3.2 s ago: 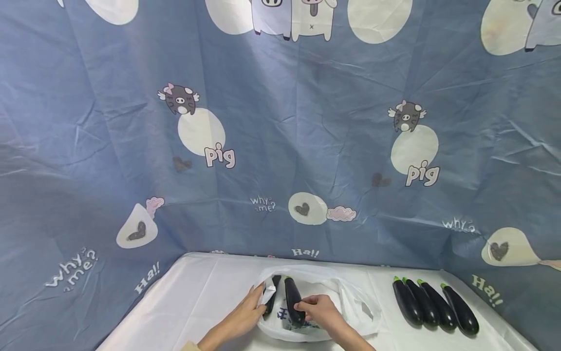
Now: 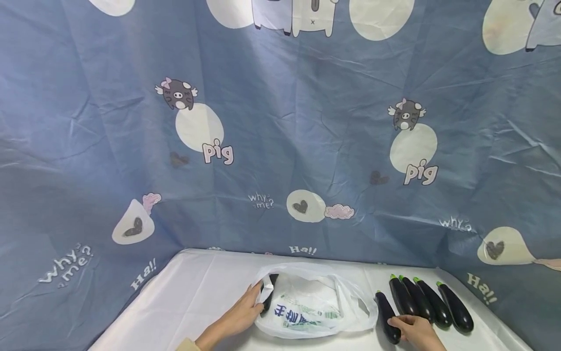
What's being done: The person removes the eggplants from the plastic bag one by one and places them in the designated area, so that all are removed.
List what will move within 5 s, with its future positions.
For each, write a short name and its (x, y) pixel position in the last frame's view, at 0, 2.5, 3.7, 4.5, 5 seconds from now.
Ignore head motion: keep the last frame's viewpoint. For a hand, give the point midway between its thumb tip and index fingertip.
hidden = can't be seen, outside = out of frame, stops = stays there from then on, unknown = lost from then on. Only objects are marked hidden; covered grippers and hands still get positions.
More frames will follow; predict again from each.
dark purple eggplant: (387, 317) (386, 331) stops

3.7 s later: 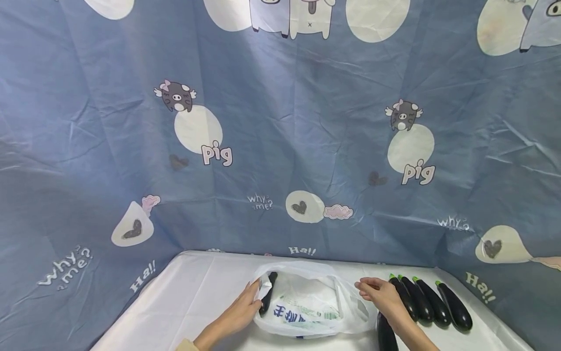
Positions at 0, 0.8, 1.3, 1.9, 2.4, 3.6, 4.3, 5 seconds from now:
right hand: (352, 282) (309, 282) (285, 294) (269, 297) (262, 300) (261, 297) (262, 297) (270, 301)

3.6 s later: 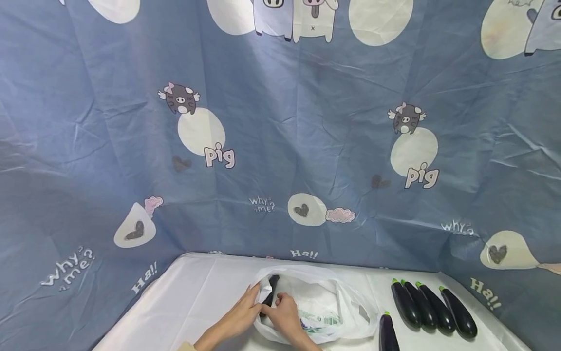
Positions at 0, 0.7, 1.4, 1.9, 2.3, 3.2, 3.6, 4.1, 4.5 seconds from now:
dark purple eggplant: (269, 296) (271, 296) (275, 298) (278, 300) (279, 301) (279, 300) (281, 302) (286, 306) (290, 311)
right hand: (263, 300) (263, 300) (271, 304) (274, 307) (275, 308) (276, 308) (278, 310) (284, 317) (288, 321)

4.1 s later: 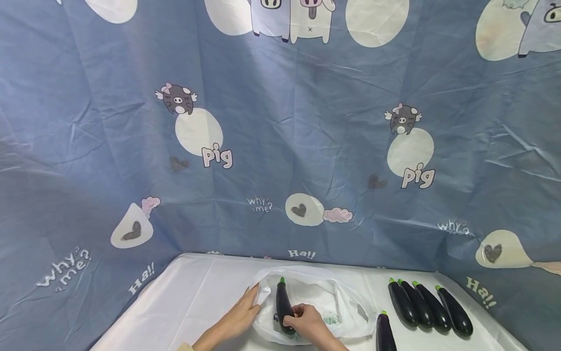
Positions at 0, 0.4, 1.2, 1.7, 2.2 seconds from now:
dark purple eggplant: (284, 306) (287, 310) (298, 315) (312, 317) (338, 313)
right hand: (282, 317) (286, 321) (299, 327) (313, 330) (338, 325)

